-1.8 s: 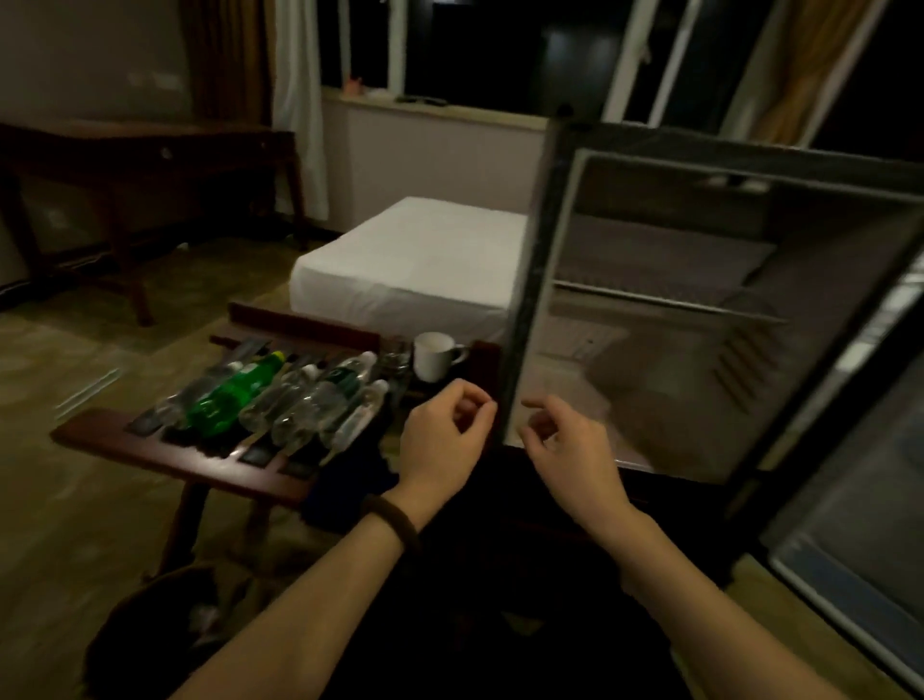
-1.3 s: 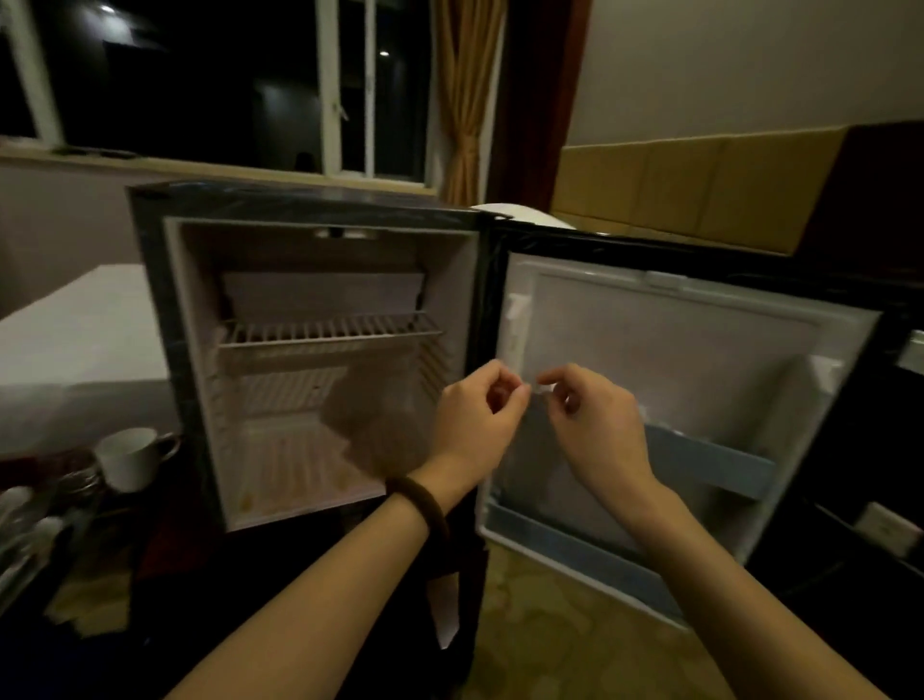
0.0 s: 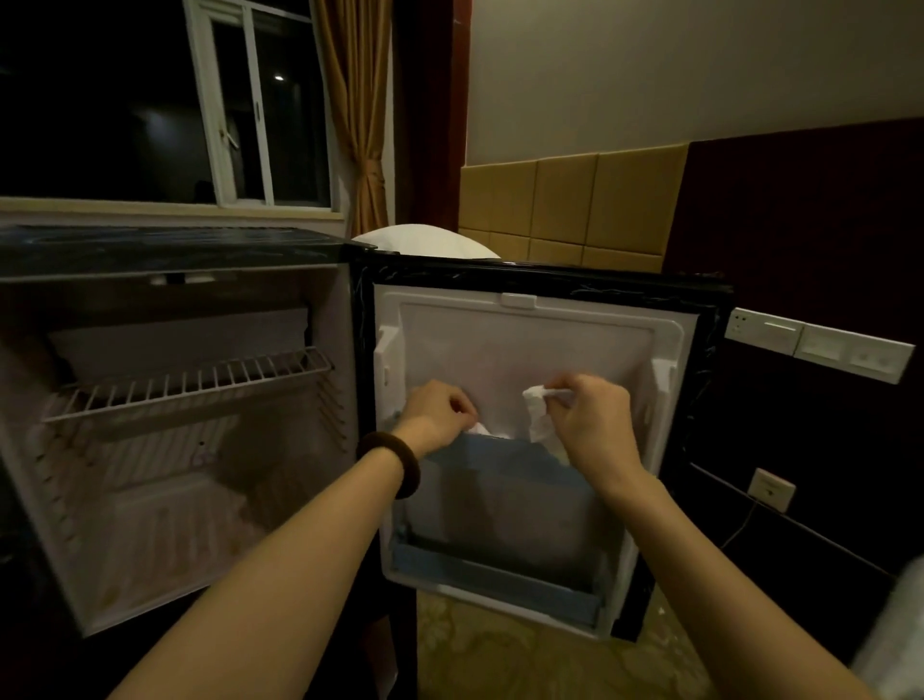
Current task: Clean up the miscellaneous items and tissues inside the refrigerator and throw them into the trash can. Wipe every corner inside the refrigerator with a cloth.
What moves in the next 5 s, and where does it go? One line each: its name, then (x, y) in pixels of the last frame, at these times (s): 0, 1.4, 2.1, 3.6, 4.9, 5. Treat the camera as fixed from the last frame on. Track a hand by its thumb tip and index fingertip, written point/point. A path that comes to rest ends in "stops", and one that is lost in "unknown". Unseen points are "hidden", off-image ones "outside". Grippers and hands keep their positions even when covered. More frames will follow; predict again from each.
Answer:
larger crumpled white tissue: (543, 419) outside outside hidden hidden hidden
smaller crumpled white tissue: (481, 429) outside outside hidden hidden hidden
dark blue cloth: outside outside outside outside (174, 593) (202, 563)
left hand: (470, 414)/(470, 416) outside unknown
right hand: (549, 390)/(549, 384) outside outside outside (156, 576)/(168, 558) (186, 542)/(199, 530)

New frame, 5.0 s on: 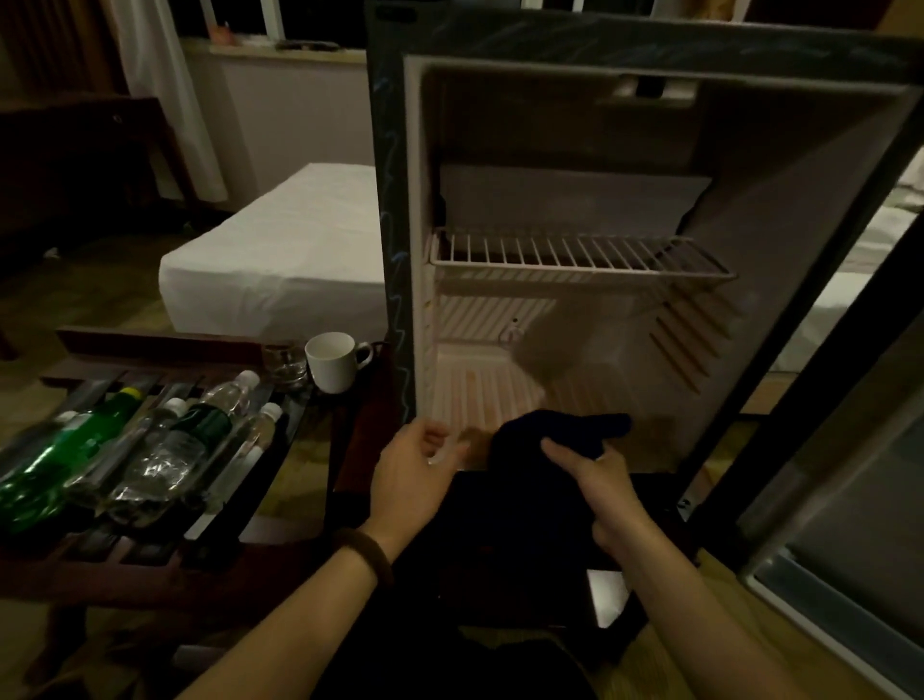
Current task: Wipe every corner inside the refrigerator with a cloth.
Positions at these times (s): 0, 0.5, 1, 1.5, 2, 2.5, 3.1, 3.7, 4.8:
dark blue cloth: (541, 465) (474, 412) (485, 421) (482, 416) (487, 413) (487, 421) (486, 420) (481, 408) (484, 414)
left hand: (467, 438)/(450, 435) (424, 428)/(396, 397) (441, 386)/(396, 354) (434, 390)/(398, 360) (436, 391)/(401, 359) (434, 392)/(399, 356) stops
right hand: (538, 440)/(548, 430) (445, 441)/(449, 394) (431, 464)/(431, 417) (425, 454)/(432, 409) (441, 450)/(440, 415) (453, 455)/(442, 429) (442, 458)/(432, 420) (444, 450)/(431, 406) (453, 435)/(436, 404)

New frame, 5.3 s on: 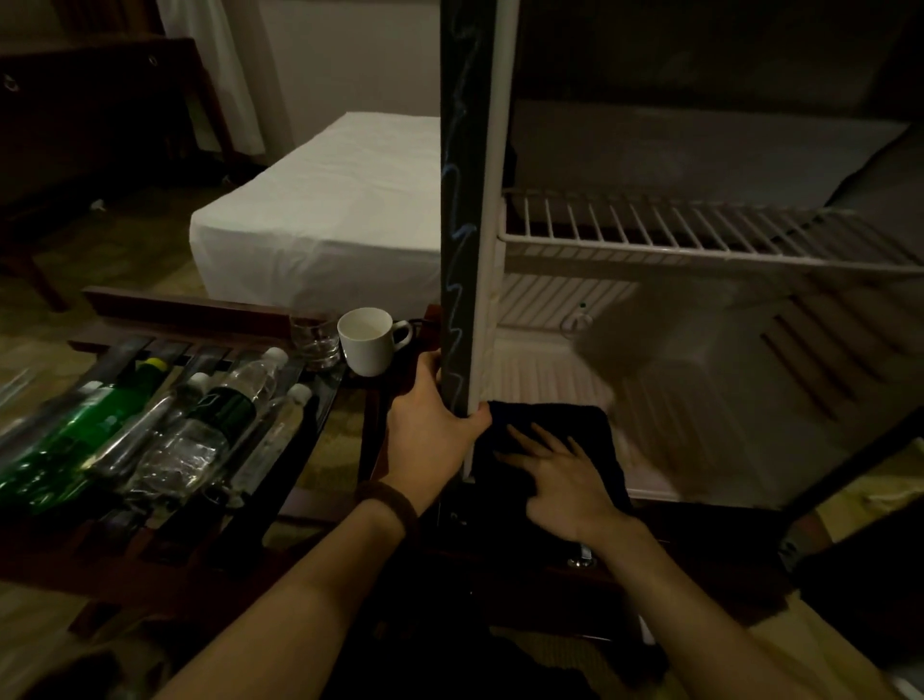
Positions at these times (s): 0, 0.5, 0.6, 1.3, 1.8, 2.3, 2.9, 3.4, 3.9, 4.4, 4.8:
dark blue cloth: (546, 462) (687, 452) (648, 450) (689, 439) (567, 406) (649, 389) (652, 388) (671, 393) (527, 389) (630, 441) (747, 500)
left hand: (496, 398)/(448, 345) (491, 399)/(446, 344) (491, 400)/(446, 344) (493, 400)/(449, 348) (491, 400)/(448, 351) (489, 401)/(450, 352) (490, 400)/(451, 350) (492, 400)/(453, 346) (490, 402)/(447, 348) (495, 406)/(444, 348) (498, 438)/(441, 384)
right hand: (502, 485)/(485, 442) (633, 460)/(636, 435) (598, 467)/(593, 426) (642, 435)/(651, 408) (533, 416)/(526, 385) (584, 371)/(609, 354) (598, 364)/(617, 349) (625, 387)/(669, 370) (530, 370)/(535, 328) (647, 497)/(627, 466) (712, 563)/(730, 551)

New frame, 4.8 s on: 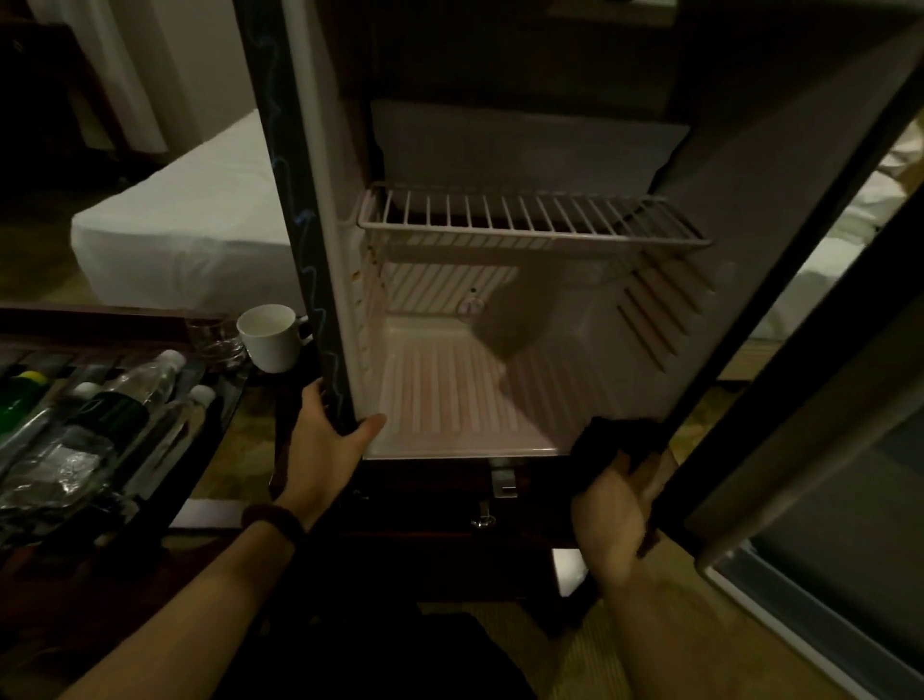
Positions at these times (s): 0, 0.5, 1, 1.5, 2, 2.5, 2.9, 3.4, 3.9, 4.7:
dark blue cloth: (612, 447) (572, 460) (560, 466) (500, 385) (454, 409) (439, 432) (423, 407) (390, 364) stops
left hand: (385, 412)/(331, 368) (396, 440)/(335, 412) (406, 470)/(402, 461) (336, 458)/(326, 445) (370, 309)/(328, 265) (366, 303)/(336, 270) (363, 305)/(331, 262) (361, 307)/(336, 271) (366, 304)/(333, 269) (366, 306)/(340, 278)
right hand: (585, 504)/(602, 493) (544, 470)/(593, 442) (535, 472)/(569, 456) (500, 410)/(507, 351) (388, 401)/(403, 373) (445, 367)/(466, 370) (424, 324)/(424, 314) (378, 280)/(367, 266) (368, 321)/(363, 262) (370, 272)/(367, 260)

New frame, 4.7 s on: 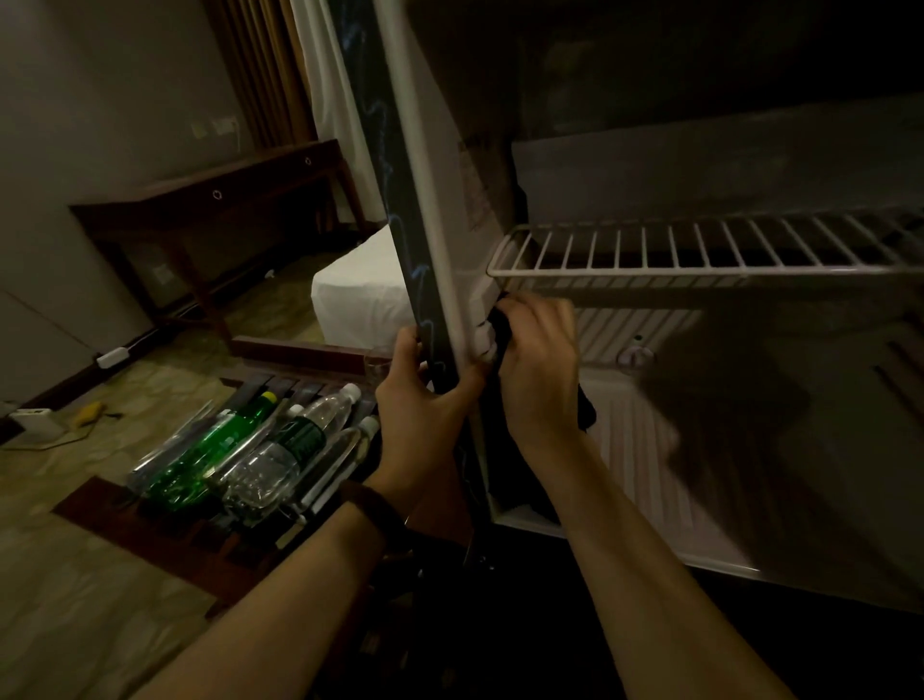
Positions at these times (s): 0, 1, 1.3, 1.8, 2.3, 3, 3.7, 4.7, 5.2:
dark blue cloth: (513, 426) (525, 418) (525, 439) (511, 428) (511, 420) (549, 414) (508, 473) (517, 466) (517, 452)
right hand: (495, 322)/(497, 309) (536, 343)/(525, 297) (529, 380)/(498, 346) (509, 369)/(506, 348) (521, 352)/(513, 328) (555, 322)/(542, 305) (519, 417)/(502, 407) (533, 411)/(511, 385) (529, 418)/(506, 390)

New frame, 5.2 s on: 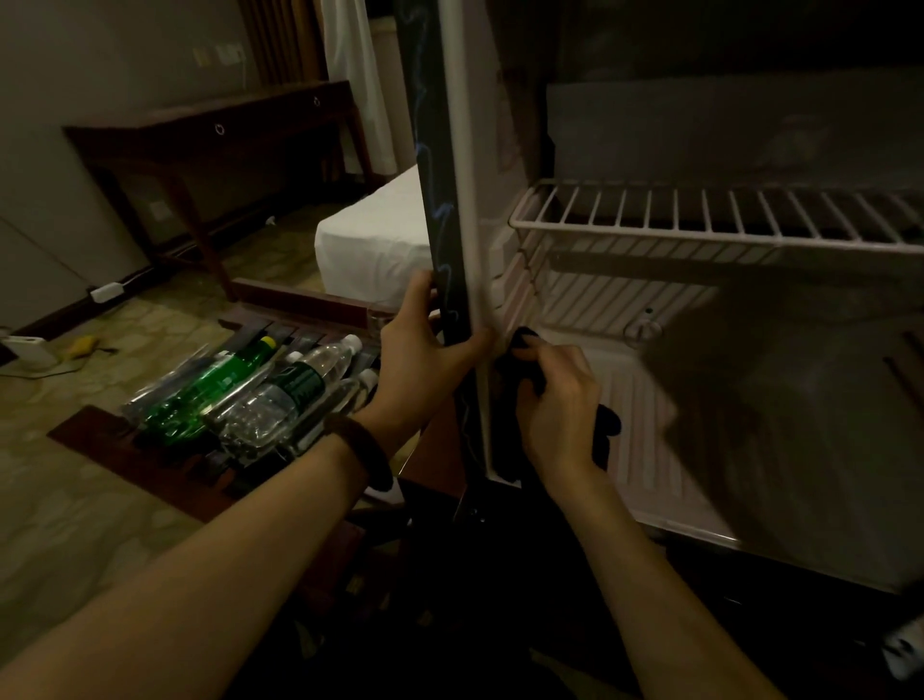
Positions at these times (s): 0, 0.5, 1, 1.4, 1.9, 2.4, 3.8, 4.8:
dark blue cloth: (520, 411) (547, 403) (525, 424) (529, 423) (540, 405) (550, 369) (625, 418) (646, 486)
left hand: (494, 324)/(464, 272) (495, 321)/(464, 268) (495, 323)/(461, 268) (497, 323)/(462, 270) (496, 322)/(466, 265) (494, 321)/(464, 267) (494, 325)/(461, 273) (477, 352)/(448, 326)
right hand: (535, 379)/(514, 349) (551, 339)/(532, 321) (541, 402)/(522, 378) (529, 407)/(511, 377) (557, 328)/(551, 314) (585, 272)/(587, 264) (544, 391)/(550, 373) (568, 454)/(547, 424)

